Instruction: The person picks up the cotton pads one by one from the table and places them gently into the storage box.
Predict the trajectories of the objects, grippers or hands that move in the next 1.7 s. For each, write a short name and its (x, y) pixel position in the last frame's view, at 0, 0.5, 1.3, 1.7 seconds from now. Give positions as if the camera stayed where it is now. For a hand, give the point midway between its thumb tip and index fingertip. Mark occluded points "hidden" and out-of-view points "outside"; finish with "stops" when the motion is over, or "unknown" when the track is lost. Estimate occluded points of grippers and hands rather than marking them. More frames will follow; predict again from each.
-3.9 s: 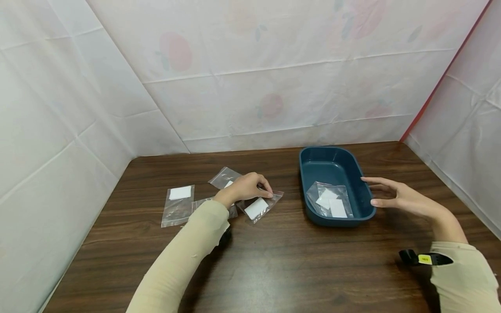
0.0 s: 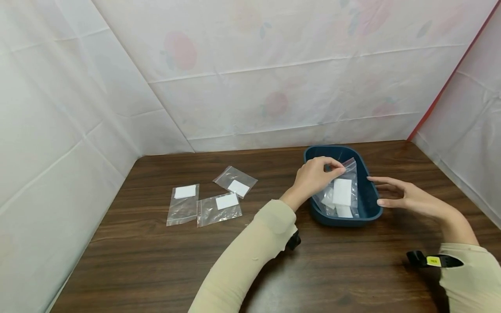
clear zip bag with white cotton pad: (344, 184) (340, 199) stops
left hand: (339, 170) (335, 171) (329, 170) (312, 167)

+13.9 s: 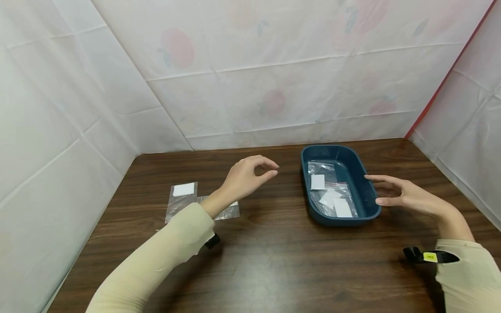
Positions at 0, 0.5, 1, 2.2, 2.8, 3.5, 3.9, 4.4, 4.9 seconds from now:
left hand: (271, 171) (256, 179) (241, 188) (211, 207) (202, 214) (198, 215) (200, 215) stops

